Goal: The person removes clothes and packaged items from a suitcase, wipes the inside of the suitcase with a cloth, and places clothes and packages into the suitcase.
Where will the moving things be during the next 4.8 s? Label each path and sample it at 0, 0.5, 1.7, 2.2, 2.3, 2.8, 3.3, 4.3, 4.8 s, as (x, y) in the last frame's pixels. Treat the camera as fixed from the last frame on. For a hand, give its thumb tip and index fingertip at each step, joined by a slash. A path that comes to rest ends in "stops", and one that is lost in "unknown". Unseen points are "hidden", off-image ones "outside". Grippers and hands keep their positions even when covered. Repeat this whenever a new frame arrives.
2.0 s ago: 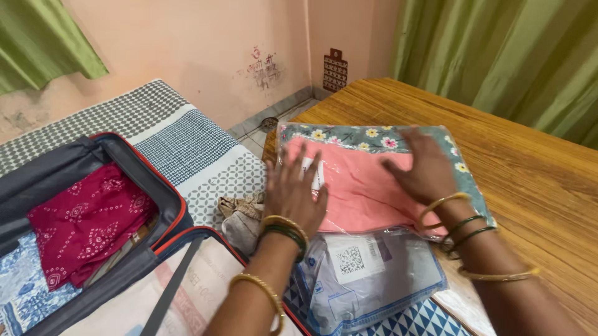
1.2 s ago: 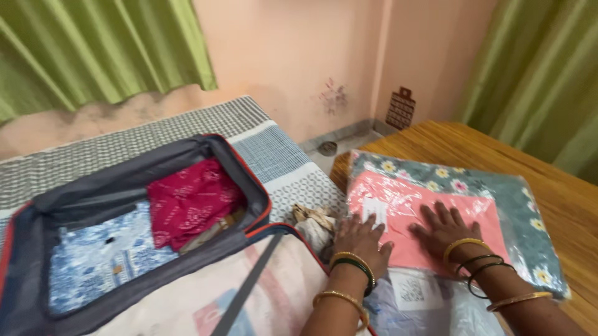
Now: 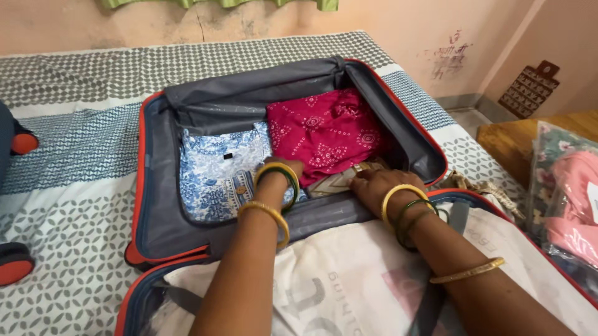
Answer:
magenta patterned garment: (325, 133) (322, 132) (319, 140) (329, 147) (334, 158) (366, 185) (475, 177) outside (593, 226)
left hand: (301, 158)/(284, 159) (305, 149)/(289, 160) (260, 139)/(275, 124) (289, 142)/(299, 122) (286, 151)/(303, 128) (332, 163)/(338, 163) (434, 155)/(444, 145) outside outside
right hand: (352, 180)/(360, 173) (350, 180)/(354, 179) (406, 138)/(399, 137) (471, 125)/(395, 127) (465, 114)/(388, 122) (434, 188)/(417, 148) outside outside outside

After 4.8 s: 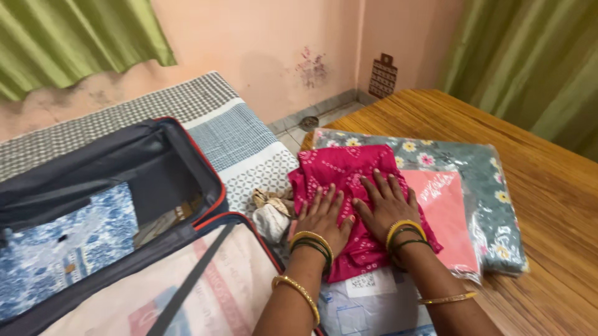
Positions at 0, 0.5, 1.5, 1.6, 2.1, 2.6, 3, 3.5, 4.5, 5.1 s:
brown and white plastic packet: (163, 224) (163, 224) (180, 223) (178, 222) (170, 219) (158, 194) (176, 196) (292, 174) (297, 197) (309, 194)
left hand: (350, 218)/(338, 189) (253, 211)/(243, 188) (162, 240)/(147, 238) (161, 240)/(149, 234) (145, 242)/(137, 240) (117, 221)/(121, 212) (139, 221)/(136, 211) (240, 169)/(221, 154) (256, 213)/(266, 202) (114, 230)/(112, 217)
right hand: (355, 203)/(366, 177) (315, 193)/(328, 164) (186, 230)/(198, 196) (180, 225)/(197, 192) (163, 213)/(173, 207) (153, 204)/(152, 192) (170, 215)/(175, 196) (268, 207)/(275, 192) (280, 214)/(281, 204) (249, 220)/(255, 206)

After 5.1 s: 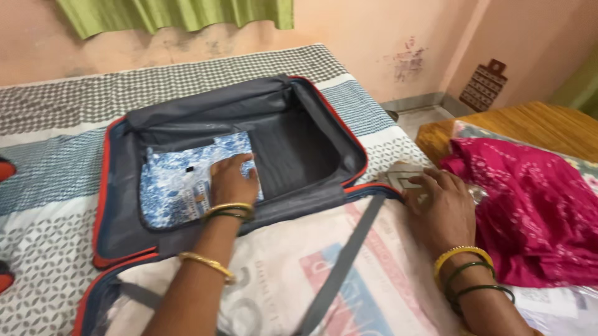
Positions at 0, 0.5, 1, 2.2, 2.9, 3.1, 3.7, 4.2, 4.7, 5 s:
brown and white plastic packet: (420, 185) (407, 200) stops
blue and white floral top: (196, 180) (201, 186) (200, 179) (208, 165) (282, 147) (337, 145) (506, 185) (507, 207) stops
left hand: (252, 170)/(250, 156) (191, 216)/(156, 209) (193, 210)/(176, 208) (173, 184)/(161, 171) (223, 146)/(214, 129) (285, 140)/(279, 126) (475, 177)/(467, 150) (527, 208)/(523, 171) (507, 217)/(498, 185) (501, 221)/(495, 193)
right hand: (408, 195)/(414, 182) (287, 173)/(292, 157) (235, 193)/(251, 182) (245, 160)/(247, 158) (339, 144)/(338, 135) (407, 145)/(403, 137) outside (542, 190)/(568, 166) (507, 206)/(526, 180) (503, 204)/(523, 179)

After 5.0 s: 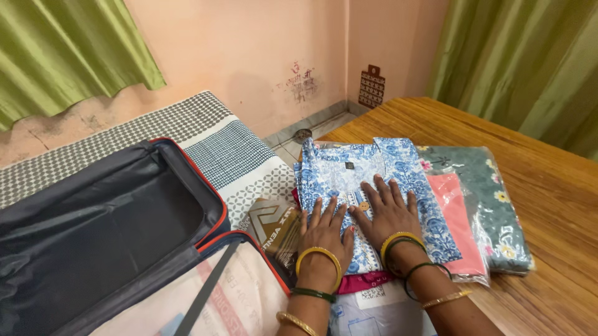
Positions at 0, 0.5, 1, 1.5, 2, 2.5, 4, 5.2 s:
open suitcase with orange trim: (136, 275) (136, 275) (121, 305) (126, 299) (136, 283) (110, 292) (94, 305) (94, 305)
gray strap with buckle half: (206, 289) (206, 289) (206, 289) (206, 289) (206, 289) (206, 289) outside outside
left hand: (350, 228)/(342, 202) (197, 275)/(193, 245) outside/(125, 309) (119, 321)/(103, 287) (129, 296)/(120, 275) (102, 321)/(87, 299) outside outside
right hand: (352, 210)/(366, 181) (319, 212)/(338, 182) outside/(167, 293) (181, 277)/(175, 241) (182, 265)/(177, 240) (156, 278)/(157, 250) outside outside

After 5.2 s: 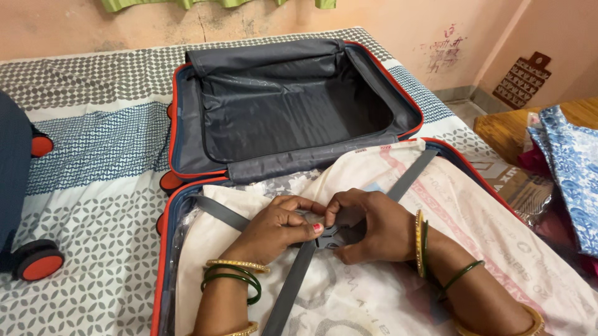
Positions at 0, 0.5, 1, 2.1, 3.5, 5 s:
white printed cloth bag: (360, 271) (360, 271) (360, 271) (360, 271) (369, 261) (362, 257)
gray strap with buckle half: (306, 243) (307, 245) (307, 243) (264, 231) (165, 208) hidden
gray strap with buckle half: (338, 237) (338, 238) (338, 237) (380, 229) outside outside
left hand: (318, 233)/(310, 245) (320, 235)/(311, 247) (315, 234)/(315, 242) (272, 215)/(267, 227) (248, 250)/(208, 222) (226, 239)/(244, 253)
right hand: (340, 259)/(334, 229) (338, 259)/(333, 231) (336, 259)/(330, 225) (356, 265)/(331, 230) (432, 208)/(447, 190) (272, 235)/(277, 199)

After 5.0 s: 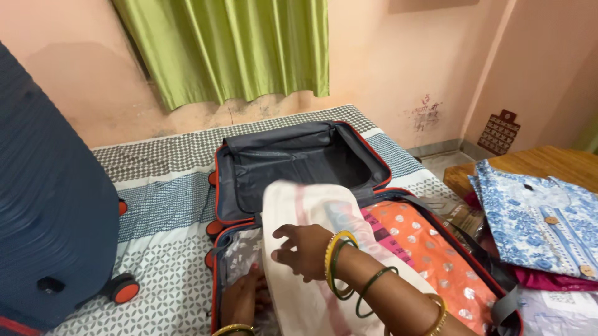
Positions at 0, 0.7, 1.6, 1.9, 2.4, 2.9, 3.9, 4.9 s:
white printed cloth bag: (332, 257) (317, 273) (447, 196) (557, 210) (557, 226) (567, 234) stops
pink packet with black print: (383, 235) (383, 235) (383, 235) (383, 235) (383, 235) (373, 242) (386, 234) (408, 247)
left hand: (256, 265)/(267, 278) (279, 291)/(267, 285) (385, 192)/(379, 172) (477, 170)/(464, 165) (491, 233)/(477, 210) (355, 245)/(337, 224) (341, 255)/(334, 248) (355, 247)/(348, 246)
right hand: (285, 251)/(287, 232) (348, 244)/(376, 223) (503, 195)/(506, 177) outside (540, 221)/(558, 196) (496, 219)/(513, 198) (414, 233)/(406, 231) (404, 240)/(402, 231)

